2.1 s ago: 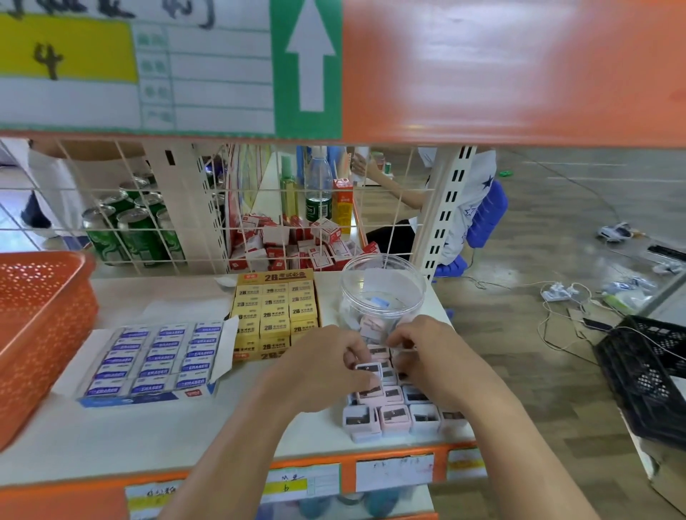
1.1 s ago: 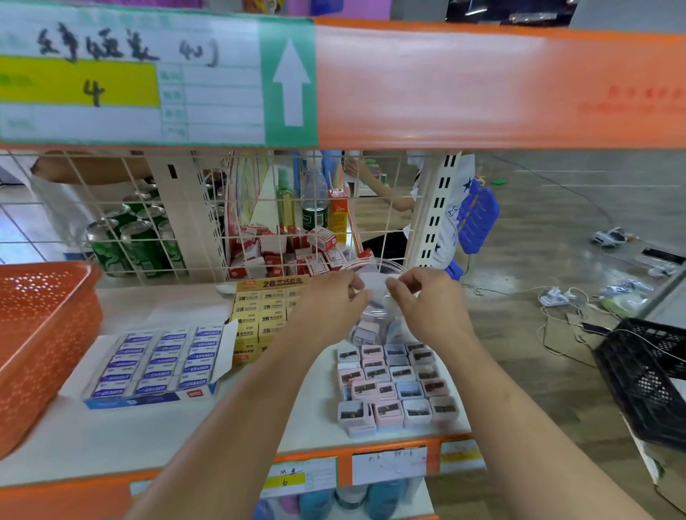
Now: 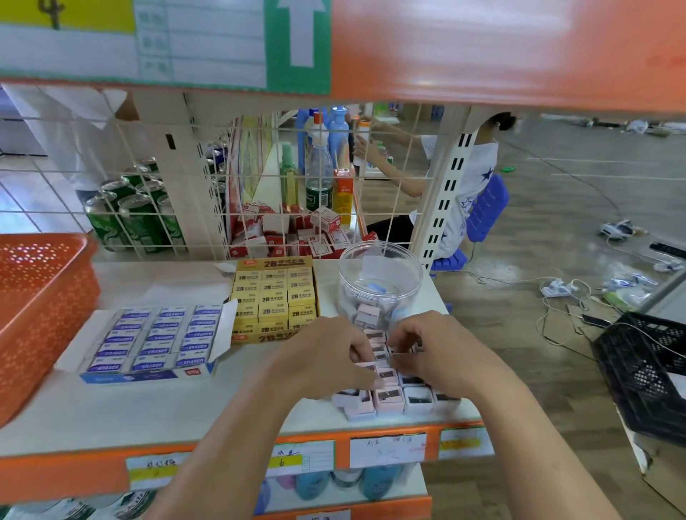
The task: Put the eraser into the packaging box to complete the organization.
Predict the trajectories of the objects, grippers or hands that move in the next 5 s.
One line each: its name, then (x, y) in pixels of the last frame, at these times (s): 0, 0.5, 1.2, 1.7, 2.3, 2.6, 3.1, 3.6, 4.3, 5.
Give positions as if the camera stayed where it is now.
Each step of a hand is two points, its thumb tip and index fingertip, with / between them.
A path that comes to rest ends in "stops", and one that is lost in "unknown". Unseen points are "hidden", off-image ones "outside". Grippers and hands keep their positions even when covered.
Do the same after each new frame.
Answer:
white pencil sharpener: (345, 398) (304, 398) stops
left hand: (385, 377)/(374, 365) (384, 339)/(375, 341) (375, 273)/(365, 262) (374, 278)/(366, 287) (394, 356)/(380, 353) (395, 361)/(391, 344) (386, 340)/(394, 343) (374, 263)/(372, 259) (362, 346)/(353, 336) (373, 317)/(375, 317)
right hand: (388, 356)/(384, 347) (388, 341)/(386, 343) (400, 258)/(398, 260) (419, 284)/(417, 284) (411, 335)/(414, 326) (407, 331)/(410, 328) (401, 324)/(404, 320) (394, 275)/(404, 261) (378, 333)/(380, 335) (411, 330)/(419, 318)

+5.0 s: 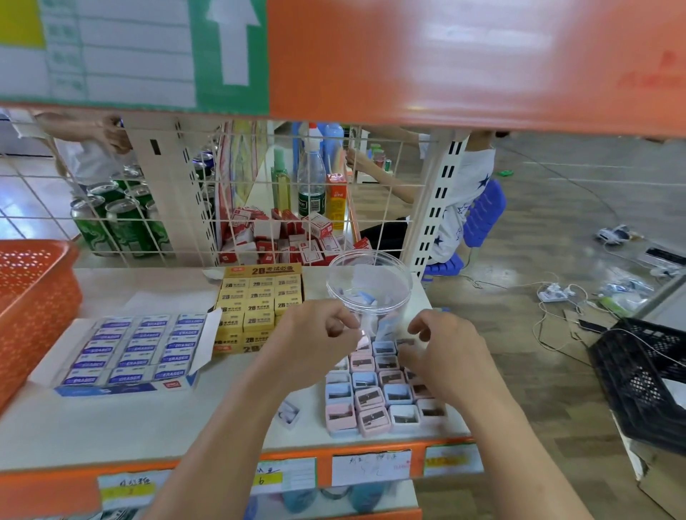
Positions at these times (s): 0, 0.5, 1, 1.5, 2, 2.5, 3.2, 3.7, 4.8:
left hand: (359, 329)/(361, 328) (357, 273)/(353, 271) (353, 276)/(355, 283) (336, 283)/(336, 281) (312, 379)/(297, 377) (308, 367)/(309, 356) (373, 285)/(363, 273) (335, 274)/(347, 260) (353, 365)/(345, 352)
right hand: (398, 342)/(407, 329) (393, 277)/(394, 286) (378, 335)/(389, 339) (372, 287)/(373, 280) (370, 296)/(372, 307) (324, 384)/(331, 368) (344, 363)/(343, 368) (336, 346)/(338, 342) (386, 346)/(387, 345)

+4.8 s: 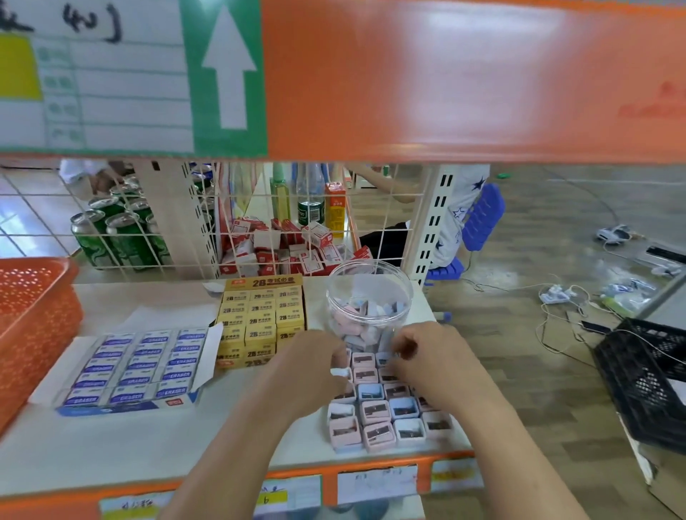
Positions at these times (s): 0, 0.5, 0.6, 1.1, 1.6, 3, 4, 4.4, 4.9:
left hand: (356, 378)/(348, 364) (349, 357)/(344, 347) (343, 357)/(343, 351) (355, 312)/(343, 304) (347, 275)/(342, 272) (363, 332)/(354, 323) (341, 300)/(336, 309) (373, 372)/(355, 348) (364, 351)/(359, 346)
right hand: (389, 358)/(391, 357) (399, 352)/(406, 333) (398, 350)/(403, 333) (382, 315)/(392, 314) (391, 273)/(393, 276) (395, 365)/(400, 358) (398, 274)/(405, 282) (379, 357)/(388, 356) (374, 362)/(387, 353)

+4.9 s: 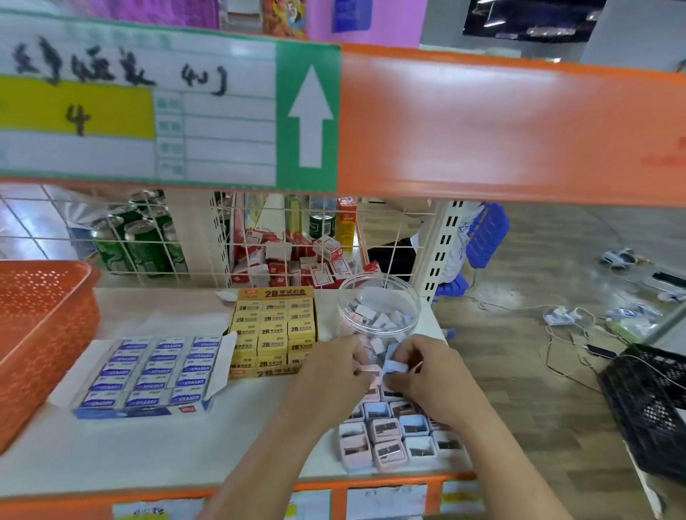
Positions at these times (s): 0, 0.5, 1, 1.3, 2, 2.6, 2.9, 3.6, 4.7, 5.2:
pink pencil sharpener: (370, 371) (356, 296) hidden hidden hidden hidden hidden hidden hidden hidden
blue pencil sharpener: (394, 368) (396, 313) hidden hidden hidden hidden hidden hidden hidden hidden
pink pencil sharpener: (369, 392) (369, 392) (369, 392) (369, 392) (368, 386) (367, 387) (363, 374) (370, 328) hidden hidden
pale blue pencil sharpener: (395, 388) (395, 388) (395, 388) (395, 388) (395, 388) (395, 388) (395, 388) (395, 388) (395, 388) (400, 370)
blue pencil sharpener: (427, 402) (427, 402) (427, 402) hidden hidden (411, 399) (409, 392) (409, 384) hidden hidden
pale blue pencil sharpener: (352, 411) (352, 411) (352, 411) (352, 411) (352, 411) (352, 411) (352, 411) (352, 411) hidden (357, 390)
left hand: (375, 366)/(371, 361) (362, 293)/(348, 294) (358, 330)/(349, 342) (381, 395)/(369, 372) (384, 395)/(376, 377) (384, 394)/(374, 387) (384, 381)/(372, 374) (387, 326)/(386, 325) (359, 394)/(368, 390) (369, 387)/(364, 384)
right hand: (384, 378)/(398, 369) (393, 309)/(407, 303) (417, 336)/(426, 345) (397, 391)/(416, 380) (403, 389)/(411, 371) (411, 389)/(401, 372) (417, 373)/(410, 358) (411, 379)/(415, 375) (388, 377)/(379, 364) (387, 380)/(391, 379)

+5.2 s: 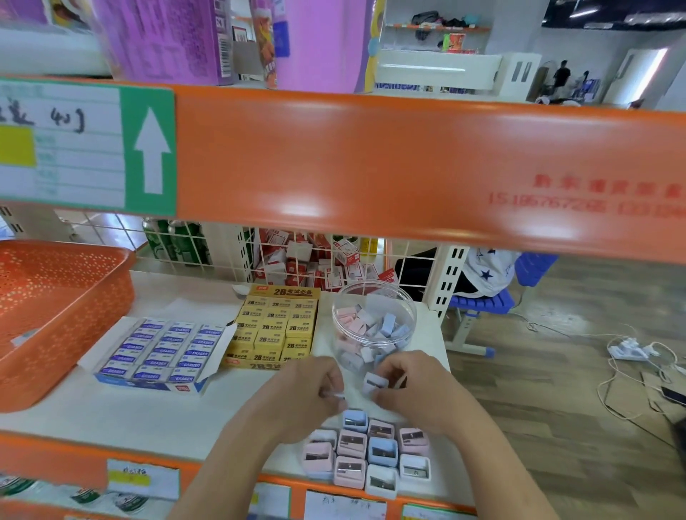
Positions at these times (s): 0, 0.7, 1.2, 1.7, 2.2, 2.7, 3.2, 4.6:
pale blue pencil sharpener: (375, 383) (388, 305) hidden hidden hidden hidden hidden hidden
blue pencil sharpener: (355, 419) (355, 419) (355, 419) (360, 420) (348, 391) (351, 369) hidden hidden
pink pencil sharpener: (382, 429) (382, 429) (382, 429) (382, 429) (374, 407) (366, 403) (366, 403) (356, 310)
pink pencil sharpener: (414, 440) (414, 440) (414, 440) (413, 444) (398, 412) (390, 404) (394, 312) hidden
pale blue pencil sharpener: (334, 396) (364, 304) hidden hidden hidden hidden hidden hidden
white pencil sharpener: hidden hidden hidden hidden hidden hidden (399, 416) (399, 312)
left hand: (349, 394)/(341, 390) (364, 305)/(358, 300) (354, 360)/(341, 368) (363, 418)/(355, 407) (358, 392)/(345, 391) (362, 374)/(355, 366) (360, 304)/(356, 294) (363, 312)/(354, 301)
right hand: (367, 390)/(372, 390) (381, 304)/(388, 295) (386, 353)/(408, 368) (394, 439)/(406, 423) (392, 395)/(395, 399) (379, 406)/(382, 395) (394, 314)/(393, 305) (397, 317)/(393, 302)

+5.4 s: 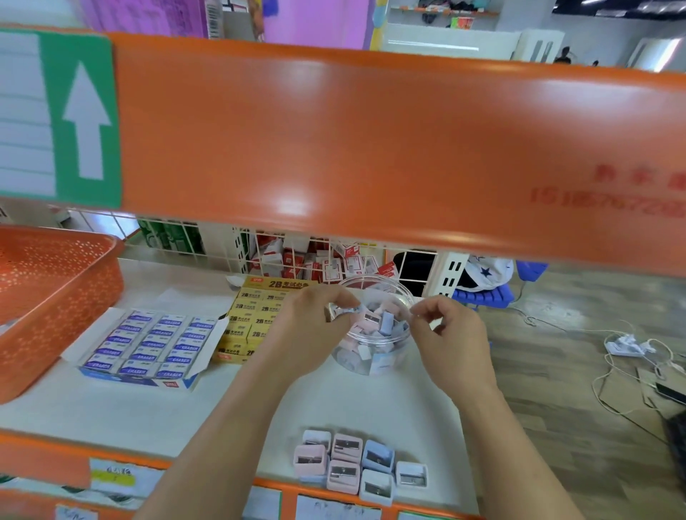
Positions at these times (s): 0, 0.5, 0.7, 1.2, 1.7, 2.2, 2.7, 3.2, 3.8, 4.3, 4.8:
pink pencil sharpener: (346, 447) (346, 447) (348, 449) (343, 422) (338, 409) (363, 329) hidden hidden hidden hidden hidden
blue pencil sharpener: (377, 456) (377, 456) (378, 456) (373, 426) (381, 367) (385, 322) hidden hidden hidden hidden hidden
pink pencil sharpener: (343, 476) (343, 476) (343, 476) (343, 476) (343, 476) (343, 476) (343, 476) (343, 476) (343, 476) (343, 476) (344, 427)
white pencil sharpener: (376, 487) (376, 487) (376, 487) (376, 487) (376, 487) (376, 487) (376, 487) (376, 487) (376, 487) (377, 469) (368, 409)
white pencil sharpener: (411, 475) (411, 475) (411, 475) (411, 475) (411, 475) (411, 475) (411, 475) (411, 475) (411, 475) (408, 466) (390, 415)
left hand: (356, 307)/(360, 303) (359, 439)/(360, 413) (361, 440)/(358, 431) (342, 402)/(339, 410) (335, 394)/(341, 394) (355, 318)/(355, 321) (346, 311)/(357, 310) (367, 322)/(344, 339) (369, 398)/(353, 401) (366, 468)/(359, 447) (350, 397)/(364, 398)
right hand: (415, 317)/(408, 318) (366, 437)/(379, 423) (365, 451)/(372, 442) (372, 410)/(367, 417) (384, 356)/(387, 361) (396, 309)/(395, 312) (422, 343)/(417, 352) (400, 370)/(398, 381) (372, 452)/(389, 439) (394, 463)/(399, 448) (390, 398)/(389, 402)

